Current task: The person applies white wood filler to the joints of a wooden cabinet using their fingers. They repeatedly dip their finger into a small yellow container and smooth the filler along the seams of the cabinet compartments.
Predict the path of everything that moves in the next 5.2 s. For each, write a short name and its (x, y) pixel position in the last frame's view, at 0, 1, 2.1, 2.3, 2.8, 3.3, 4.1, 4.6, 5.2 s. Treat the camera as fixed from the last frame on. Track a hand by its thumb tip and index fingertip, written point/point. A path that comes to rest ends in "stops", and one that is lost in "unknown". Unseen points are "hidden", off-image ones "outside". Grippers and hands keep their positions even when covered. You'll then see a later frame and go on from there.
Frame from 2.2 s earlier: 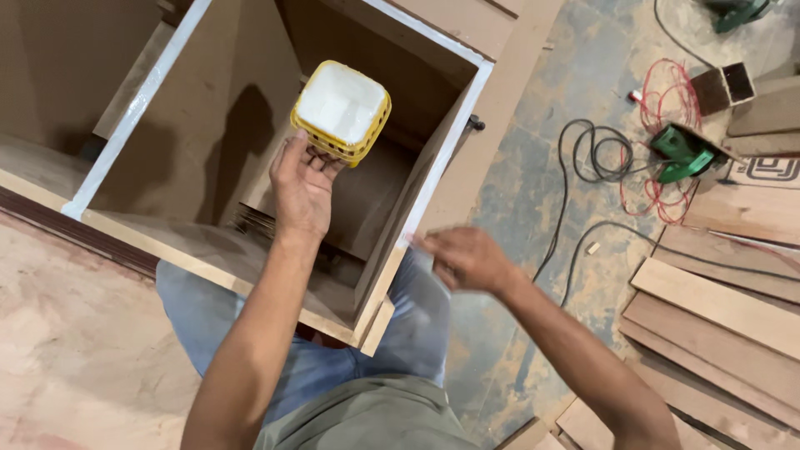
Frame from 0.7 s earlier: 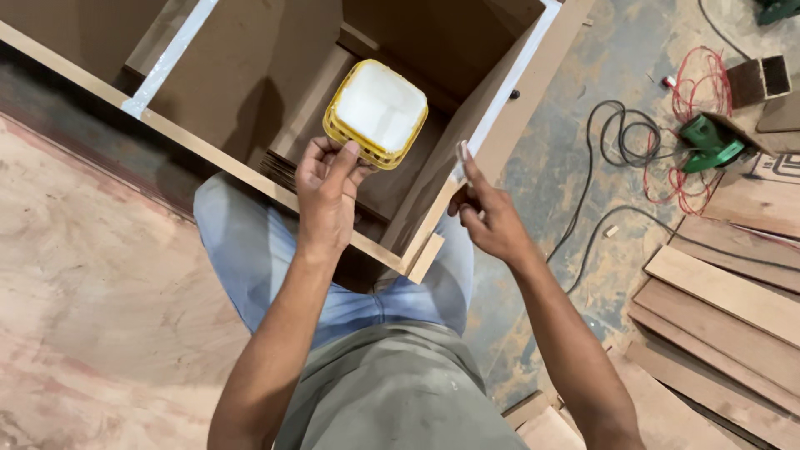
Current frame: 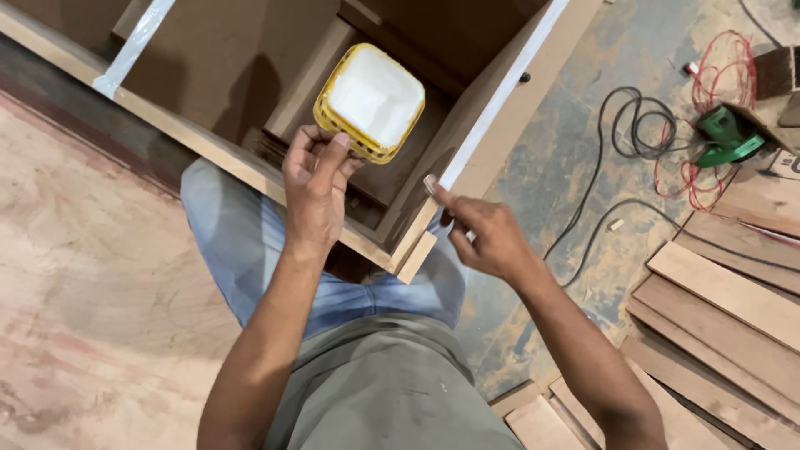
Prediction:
small yellow tub of white filler: (370, 104) (367, 105) (366, 110) (368, 112) (393, 142) (349, 160) (411, 133) (430, 140) (428, 118)
left hand: (340, 138)/(334, 130) (337, 139)/(334, 134) (334, 144)/(329, 138) (337, 146)/(333, 139) (375, 187)/(361, 171) (353, 232)/(325, 226) (379, 163)/(369, 166) (401, 154)/(389, 152) (397, 125)/(385, 130)
right hand: (462, 221)/(429, 175) (465, 236)/(436, 190) (474, 214)/(459, 156) (465, 245)/(429, 220) (483, 210)/(495, 160) (354, 264)/(387, 185) (498, 265)/(509, 217) (461, 259)/(479, 223) (455, 235)/(474, 196)

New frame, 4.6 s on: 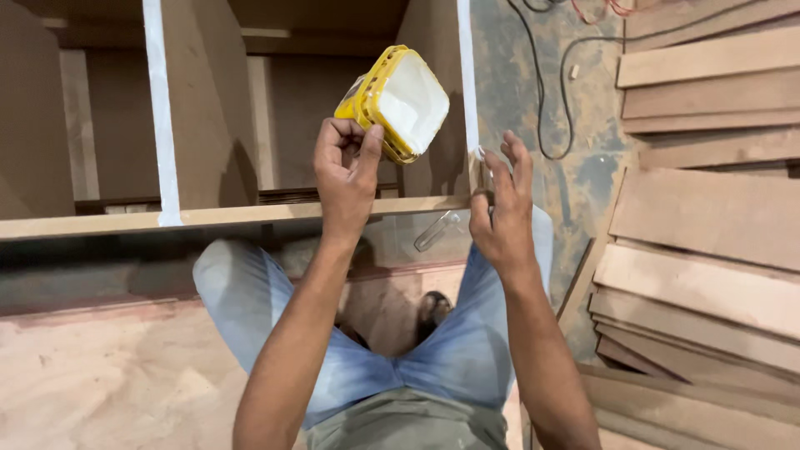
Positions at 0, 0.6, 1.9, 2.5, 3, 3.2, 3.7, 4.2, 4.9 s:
small yellow tub of white filler: (395, 104) (381, 84) (366, 63) (364, 57) (363, 63) (364, 67) (363, 73) stops
left hand: (376, 132)/(364, 138) (357, 108)/(348, 119) (333, 81)/(330, 96) (328, 73)/(329, 86) (331, 79)/(330, 94) (330, 79)/(332, 94) (326, 85)/(328, 98) stops
right hand: (485, 197)/(484, 154) (467, 178)/(464, 132) (430, 189)/(457, 133) (436, 206)/(468, 156) (417, 157)/(452, 101) (420, 175)/(454, 116) (427, 223)/(459, 163) (421, 189)/(445, 128) (427, 218)/(450, 155)

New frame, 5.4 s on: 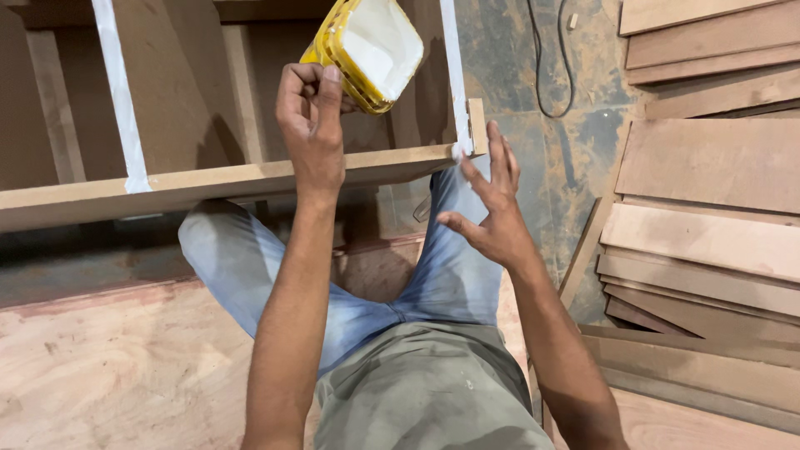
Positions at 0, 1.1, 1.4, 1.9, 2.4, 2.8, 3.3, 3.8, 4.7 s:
small yellow tub of white filler: (366, 53) (364, 48) (363, 47) (376, 46) (361, 102) (332, 108) (289, 141) (277, 138) (294, 140)
left hand: (329, 70)/(331, 84) (326, 65)/(328, 81) (326, 62)/(328, 79) (335, 68)/(340, 81) (356, 166)/(326, 153) (324, 166)/(303, 157) (253, 203)/(253, 192) (240, 199)/(242, 192) (255, 196)/(255, 190)
right hand: (435, 224)/(452, 155) (421, 195)/(450, 125) (421, 207)/(437, 142) (423, 214)/(438, 153) (417, 191)/(410, 123) (441, 225)/(425, 187) (498, 149)/(458, 98) (516, 156)/(466, 123) (498, 123)/(478, 47)

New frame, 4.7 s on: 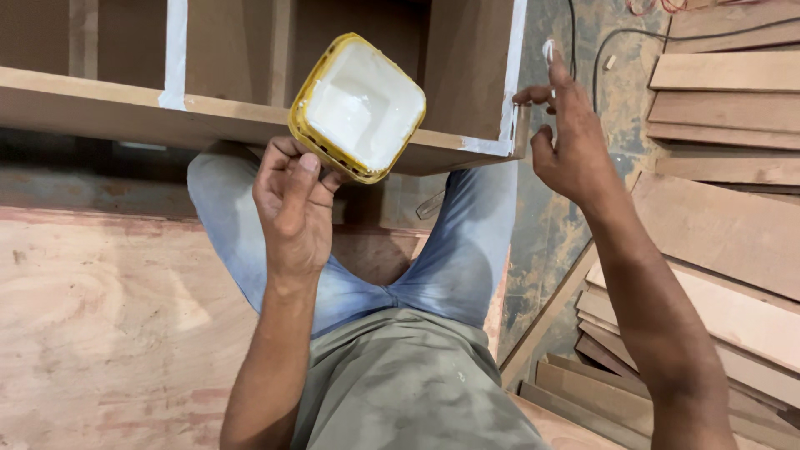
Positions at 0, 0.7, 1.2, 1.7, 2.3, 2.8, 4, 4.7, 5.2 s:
small yellow tub of white filler: (358, 108) (367, 109) (366, 106) (378, 107) (397, 114) (410, 124) (384, 108) (385, 110) (401, 117)
left hand: (308, 159)/(307, 152) (314, 157)/(316, 147) (312, 154)/(314, 144) (325, 153)/(327, 140) (369, 172)/(350, 149) (395, 189)/(373, 168) (358, 167)/(334, 150) (359, 166)/(337, 150) (373, 168)/(353, 150)
right hand: (551, 130)/(556, 47) (549, 140)/(529, 80) (552, 163)/(518, 139) (537, 184)/(500, 167) (526, 177)/(529, 129) (443, 225)/(422, 168) (583, 153)/(524, 134) (566, 156)/(511, 132) (549, 136)/(506, 88)

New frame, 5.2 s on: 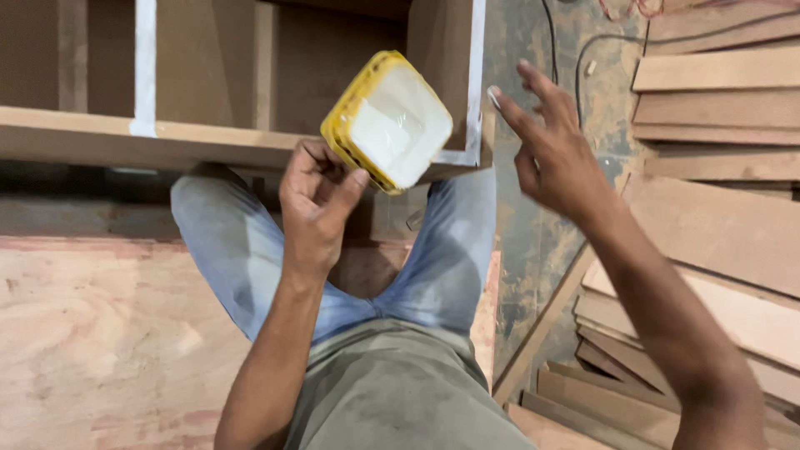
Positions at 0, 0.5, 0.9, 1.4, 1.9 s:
left hand: (362, 173)/(343, 156) (380, 178)/(355, 166) (359, 168)/(336, 159) (355, 166)/(336, 152) (359, 167)/(337, 151)
right hand: (531, 138)/(487, 93) (422, 226)/(406, 169) (508, 162)/(483, 128) (541, 138)/(491, 118) (567, 126)/(512, 105)

